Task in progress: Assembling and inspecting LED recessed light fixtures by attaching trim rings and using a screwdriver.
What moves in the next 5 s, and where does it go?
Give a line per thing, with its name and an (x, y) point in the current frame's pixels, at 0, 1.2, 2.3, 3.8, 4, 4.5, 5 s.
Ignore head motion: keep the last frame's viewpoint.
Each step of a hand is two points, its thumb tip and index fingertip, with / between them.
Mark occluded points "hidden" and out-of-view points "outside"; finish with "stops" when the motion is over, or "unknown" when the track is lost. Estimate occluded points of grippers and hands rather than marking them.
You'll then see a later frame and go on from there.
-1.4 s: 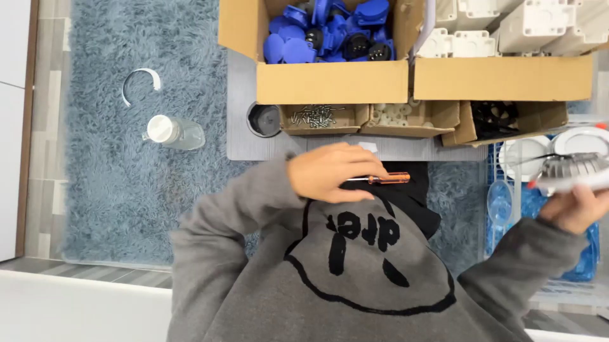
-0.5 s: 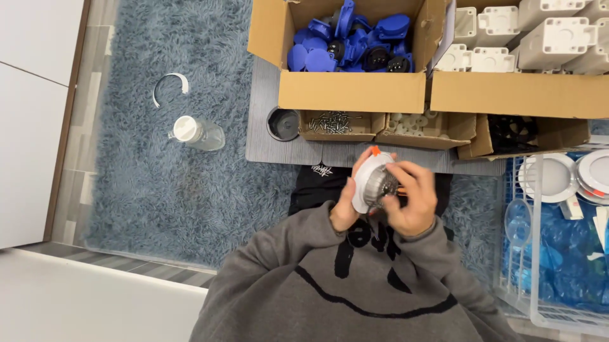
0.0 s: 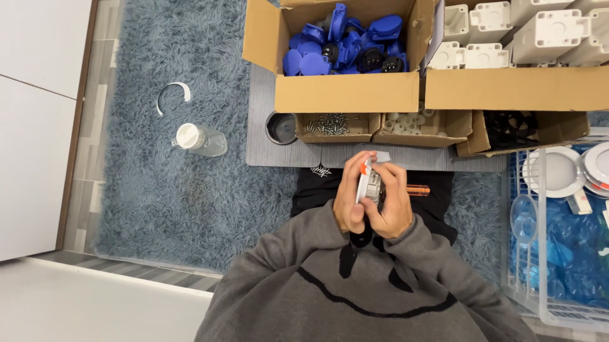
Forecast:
grey finned LED light housing with orange clips: (375, 188) (355, 159) stops
white trim ring: (363, 185) (312, 178) (351, 174) (365, 184) (367, 180) (368, 189) (365, 190)
frosted white diffuser disc: hidden (313, 180) (401, 169) (428, 125) stops
left hand: (358, 208)/(366, 154) (297, 174)/(304, 166) (346, 185)/(350, 179) (345, 184)/(348, 182) (347, 188)/(349, 179) (345, 188)/(347, 188) (348, 187)/(350, 196)
right hand: (363, 201)/(374, 164) (352, 176)/(362, 156) (414, 166)/(414, 170) (387, 185)/(395, 177) (393, 182)/(401, 174) (392, 188)/(398, 181) (385, 190)/(390, 183)

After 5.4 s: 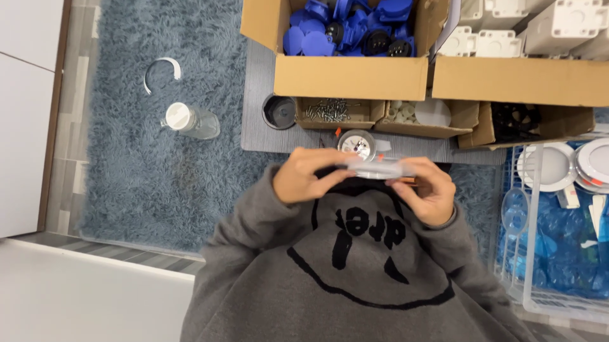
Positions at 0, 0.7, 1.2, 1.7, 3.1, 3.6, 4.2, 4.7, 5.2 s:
white trim ring: (377, 170) hidden hidden hidden (360, 52) stops
orange-handled screwdriver: (402, 180) (385, 176) (420, 177) (402, 140) (385, 131) (383, 127) (373, 130) (381, 133) (376, 134)
right hand: (392, 184)/(396, 171) (400, 189)/(397, 174) (451, 191)/(466, 178) (459, 151)/(482, 138) (396, 140)/(441, 103) (407, 136)/(463, 117) (395, 140)/(438, 115) (396, 143)/(441, 117) (390, 146)/(430, 117)

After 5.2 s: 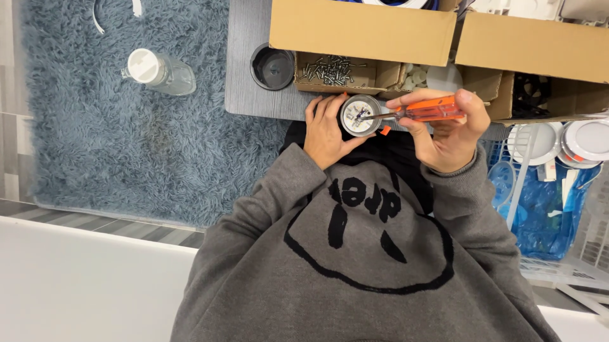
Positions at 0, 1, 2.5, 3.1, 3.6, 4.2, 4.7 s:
grey finned LED light housing with orange clips: (361, 115) (358, 115) (363, 115) (363, 113) (363, 113) (359, 116) (370, 145)
orange-handled screwdriver: (415, 112) (390, 114) (427, 105) (424, 101) (408, 88) (493, 139) (409, 171)
left hand: (372, 135)/(343, 95) (370, 135)/(344, 95) (376, 136)/(347, 98) (376, 135)/(347, 97) (374, 135)/(345, 91) (370, 136)/(342, 96) (380, 168)/(366, 114)
right hand: (402, 118)/(461, 88) (379, 128)/(407, 103) (428, 109)/(490, 95) (424, 104)/(479, 88) (403, 94)/(457, 56) (495, 134)/(607, 138) (383, 162)/(389, 150)

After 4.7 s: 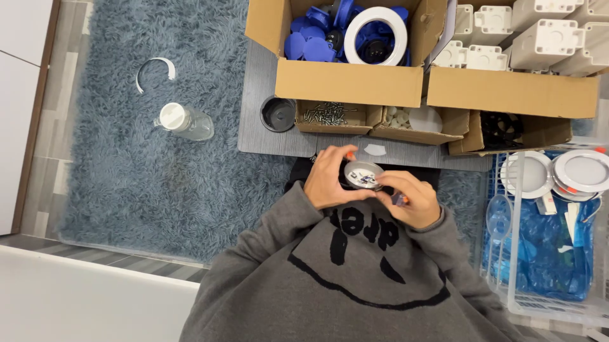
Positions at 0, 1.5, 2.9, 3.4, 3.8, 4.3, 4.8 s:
grey finned LED light housing with orange clips: (363, 177) (360, 176) (356, 175) (350, 175) (350, 169) (347, 163) (348, 164)
orange-handled screwdriver: (399, 199) (440, 192) (443, 213) (433, 214) (440, 203) (454, 195) (442, 194)
left hand: (373, 198)/(358, 150) (364, 190)/(367, 145) (364, 192)/(363, 151) (357, 191)/(359, 154) (358, 185)/(355, 146) (358, 178)/(347, 140) (358, 178)/(349, 139)
right hand: (375, 192)/(378, 180) (421, 189)/(415, 158) (453, 246)/(460, 220) (440, 242)/(453, 216) (462, 229)/(471, 198) (480, 211)/(494, 193) (462, 210)/(478, 190)

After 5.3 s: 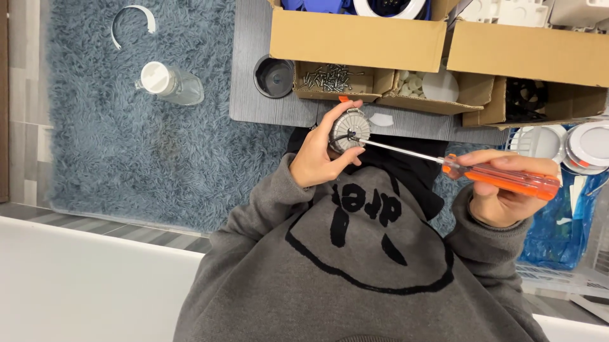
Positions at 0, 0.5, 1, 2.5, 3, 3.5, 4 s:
grey finned LED light housing with orange clips: (350, 131) (351, 131) (349, 130) (350, 129) (379, 175) (367, 158) (378, 146)
orange-handled screwdriver: (459, 168) (459, 168) (463, 167) (457, 173) (417, 162) (411, 164) (422, 160)
left hand: (361, 150)/(354, 104) (361, 150)/(354, 104) (361, 149)/(350, 104) (363, 145)/(353, 104) (377, 193)/(387, 157) (365, 180)/(373, 142) (367, 161)/(380, 132)
right hand: (483, 186)/(501, 165) (483, 188)/(503, 166) (489, 191)/(509, 167) (485, 178)/(506, 169) (395, 165)/(404, 137) (377, 164)/(392, 141) (386, 157)/(411, 137)

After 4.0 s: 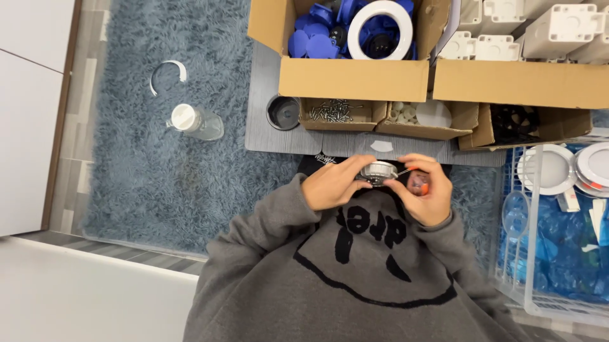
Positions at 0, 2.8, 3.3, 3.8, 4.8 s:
grey finned LED light housing with orange clips: (379, 172) (314, 33) stops
orange-handled screwdriver: (420, 183) (389, 186) (388, 182) (390, 180) (384, 169)
right hand: (385, 181)/(407, 163) (373, 199)/(379, 180) (373, 197)/(379, 177) (374, 193)/(380, 174) (376, 176)/(384, 166)

